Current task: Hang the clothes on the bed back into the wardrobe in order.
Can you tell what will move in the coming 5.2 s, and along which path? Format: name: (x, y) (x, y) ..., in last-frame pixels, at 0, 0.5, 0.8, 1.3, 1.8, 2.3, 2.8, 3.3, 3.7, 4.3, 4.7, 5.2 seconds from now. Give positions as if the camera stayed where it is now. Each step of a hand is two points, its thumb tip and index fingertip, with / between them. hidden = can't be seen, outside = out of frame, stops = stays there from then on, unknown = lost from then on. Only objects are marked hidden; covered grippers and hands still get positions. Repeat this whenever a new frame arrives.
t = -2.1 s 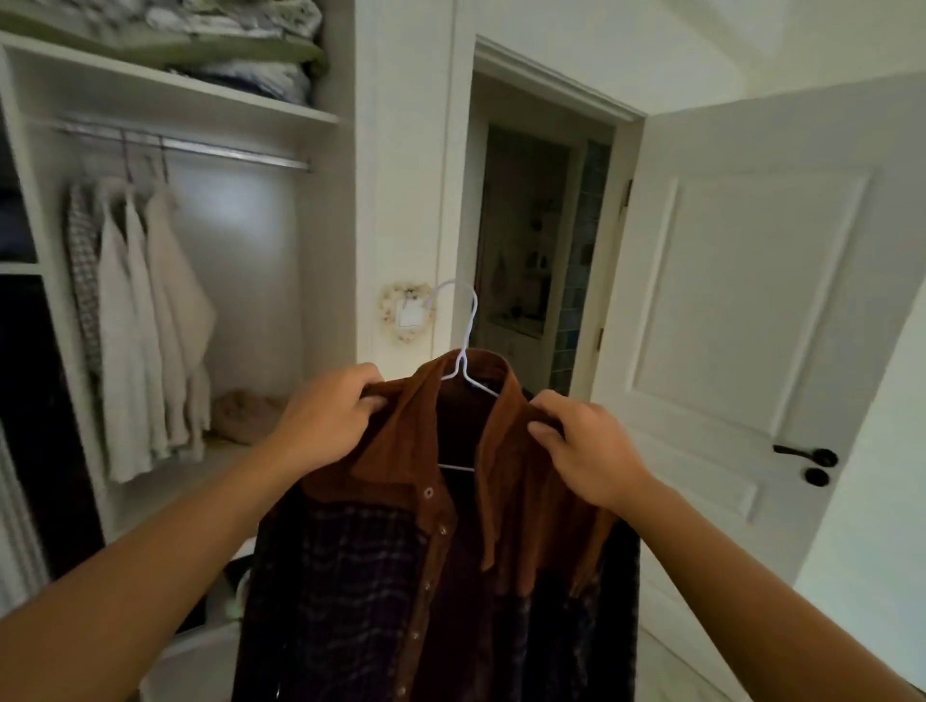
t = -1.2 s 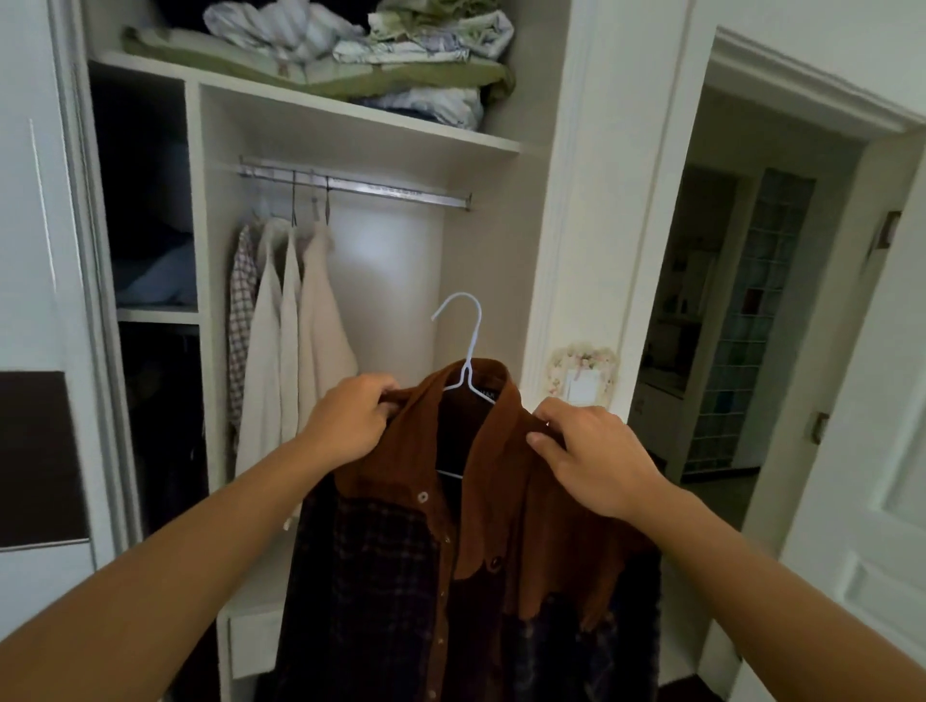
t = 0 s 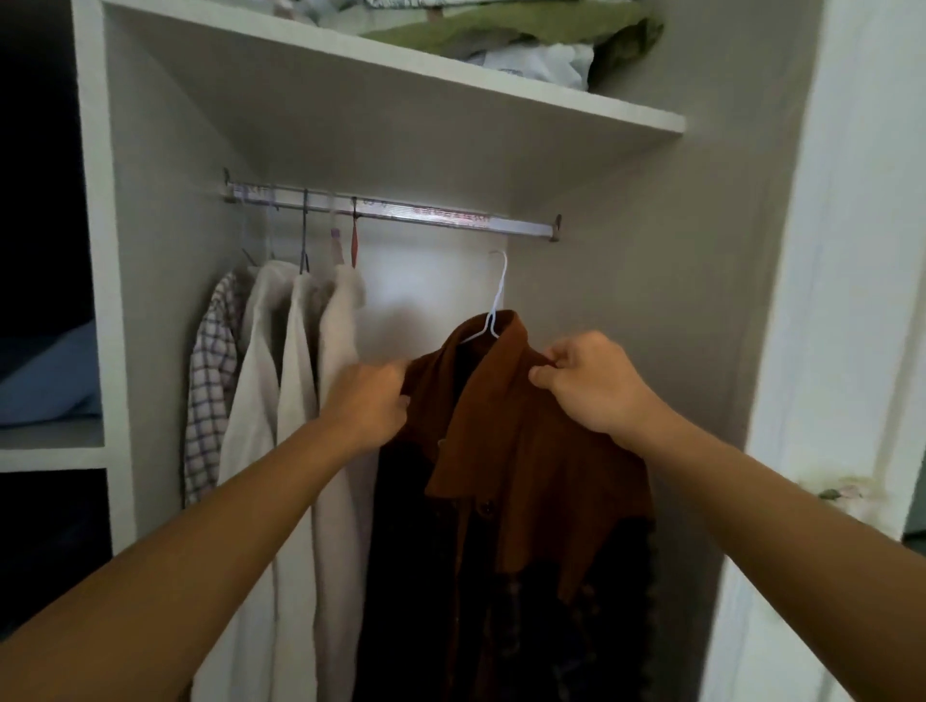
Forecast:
brown and dark plaid shirt on a hanger: (492, 536) (433, 413) (404, 378) (388, 396) (397, 427) (399, 481) (399, 481) hidden hidden hidden hidden hidden
left hand: (405, 394)/(405, 380) (378, 312)/(380, 316) (362, 285)/(362, 281) (349, 296)/(349, 299) (366, 343)/(365, 350) (462, 555)/(428, 550) outside unknown
right hand: (535, 369)/(560, 391) (449, 275)/(451, 279) (415, 245)/(413, 247) (382, 278)/(381, 276) (405, 324)/(420, 353) (531, 593)/(544, 576) outside unknown

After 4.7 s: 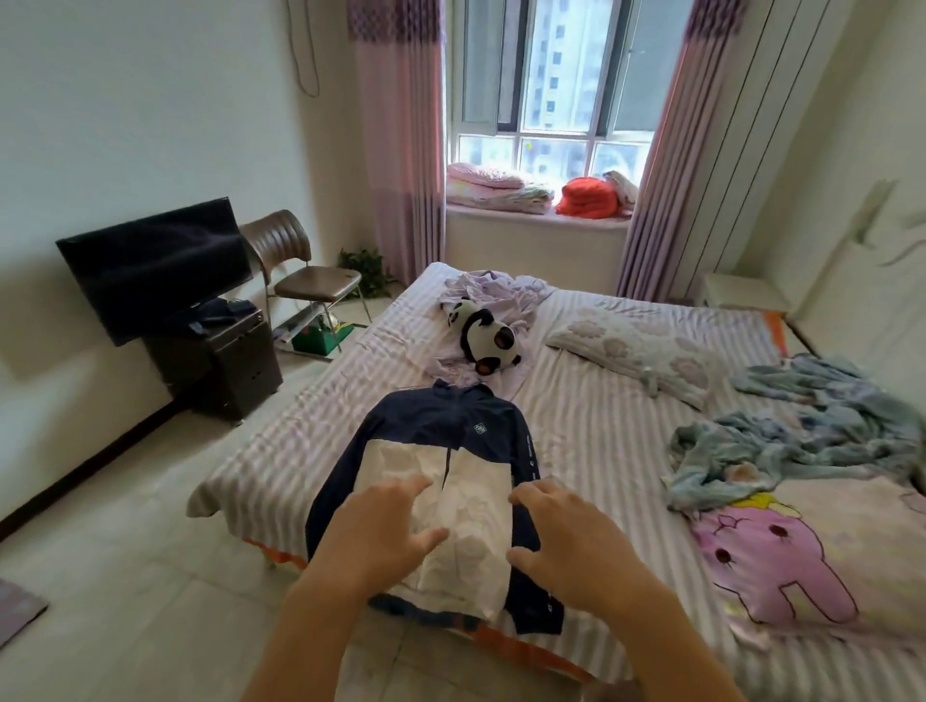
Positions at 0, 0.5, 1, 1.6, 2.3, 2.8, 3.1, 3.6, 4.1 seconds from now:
navy and beige zip jacket on a hanger: (446, 478) (446, 478) (446, 478) (446, 478) (453, 470) (453, 468) (454, 449) (448, 414) (428, 376)
left hand: (455, 525)/(437, 467) (428, 402)/(419, 373) (428, 339)/(421, 327) (424, 346)/(422, 343) (419, 387)/(419, 380) (427, 381)/(421, 379) (427, 367)/(429, 368) (417, 337)/(421, 335) (387, 304)/(384, 305)
right hand: (498, 536)/(502, 483) (471, 412)/(478, 384) (479, 343)/(484, 336) (475, 347)/(479, 344) (481, 388)/(486, 386) (483, 386)/(485, 386) (475, 369)/(479, 370) (467, 339)/(463, 337) (450, 303)/(446, 300)

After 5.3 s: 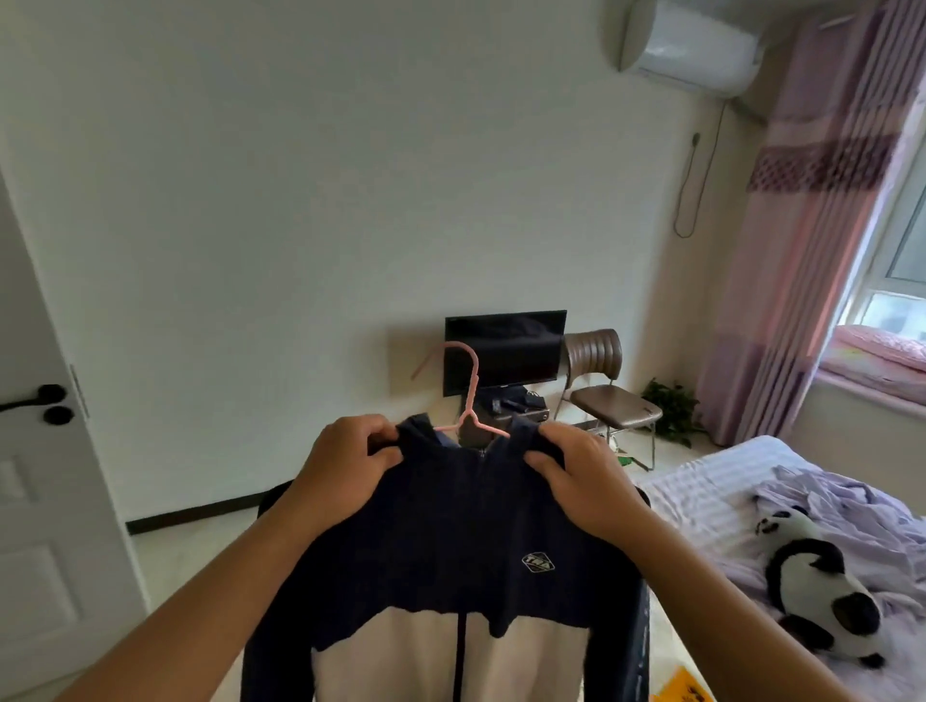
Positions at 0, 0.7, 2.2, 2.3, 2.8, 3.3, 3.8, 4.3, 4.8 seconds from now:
navy and beige zip jacket on a hanger: (463, 586) outside hidden hidden hidden hidden hidden hidden hidden
left hand: (401, 447)/(405, 444) outside unknown
right hand: (528, 451)/(531, 456) outside unknown

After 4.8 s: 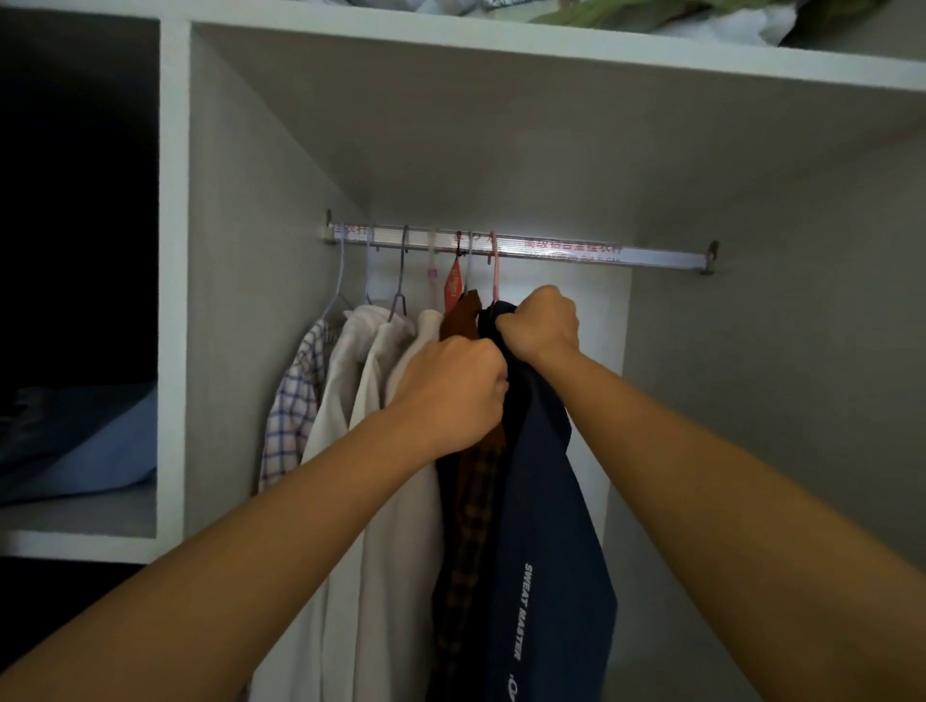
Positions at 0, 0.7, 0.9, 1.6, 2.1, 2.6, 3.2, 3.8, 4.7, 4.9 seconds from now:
navy and beige zip jacket on a hanger: (547, 514) (562, 646) (555, 660) (555, 660) hidden hidden hidden hidden hidden hidden
left hand: (499, 369)/(497, 393) (529, 570)/(504, 574) outside unknown
right hand: (506, 319)/(521, 325) (620, 584)/(642, 588) outside unknown

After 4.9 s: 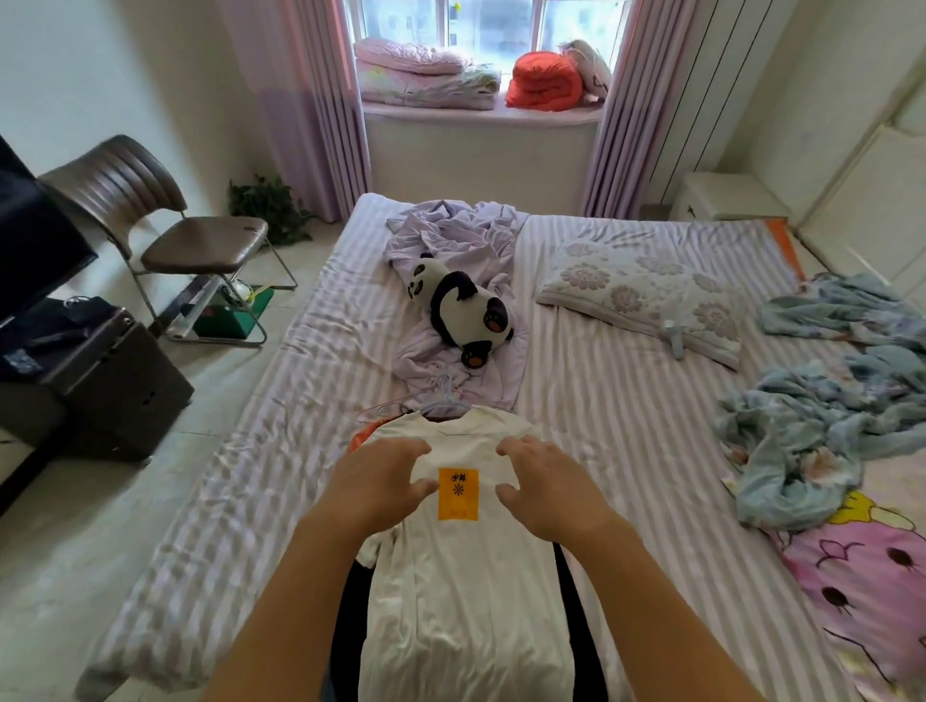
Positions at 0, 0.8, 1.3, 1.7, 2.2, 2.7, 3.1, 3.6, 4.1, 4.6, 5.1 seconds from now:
cream T-shirt with an orange patch on a hanger: (463, 557) (463, 557) (459, 531) (460, 535) (459, 516) (452, 502) (433, 487) (417, 541) outside hidden hidden
left hand: (441, 476)/(433, 437) (424, 397)/(417, 394) (409, 412)/(410, 402) (397, 414)/(400, 412) (408, 401)/(409, 404) (386, 382)/(388, 388) (346, 367)/(348, 371) (266, 421)/(276, 423) outside unknown
right hand: (497, 477)/(496, 444) (493, 387)/(488, 380) (495, 406)/(491, 396) (494, 406)/(493, 403) (504, 401)/(494, 400) (499, 379)/(496, 386) (483, 351)/(490, 367) (471, 362)/(473, 372) (403, 469)/(379, 474) unknown

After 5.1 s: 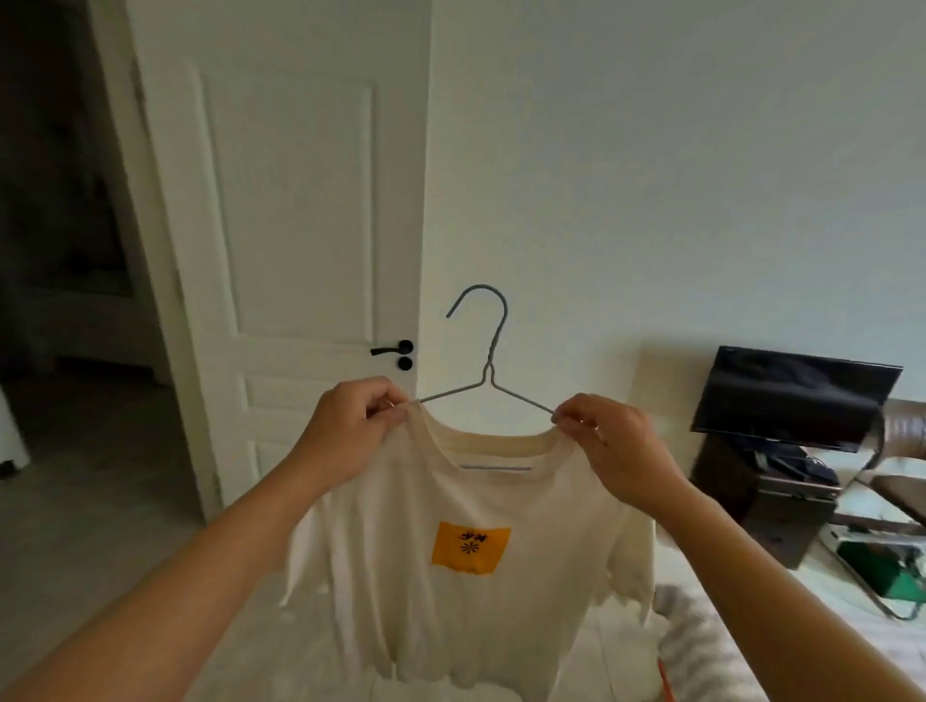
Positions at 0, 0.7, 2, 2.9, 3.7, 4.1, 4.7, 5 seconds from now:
cream T-shirt with an orange patch on a hanger: (467, 572) (58, 609) hidden hidden hidden hidden hidden hidden
left hand: (407, 409)/(412, 414) outside unknown
right hand: (563, 420)/(551, 421) (156, 397)/(151, 413) outside unknown

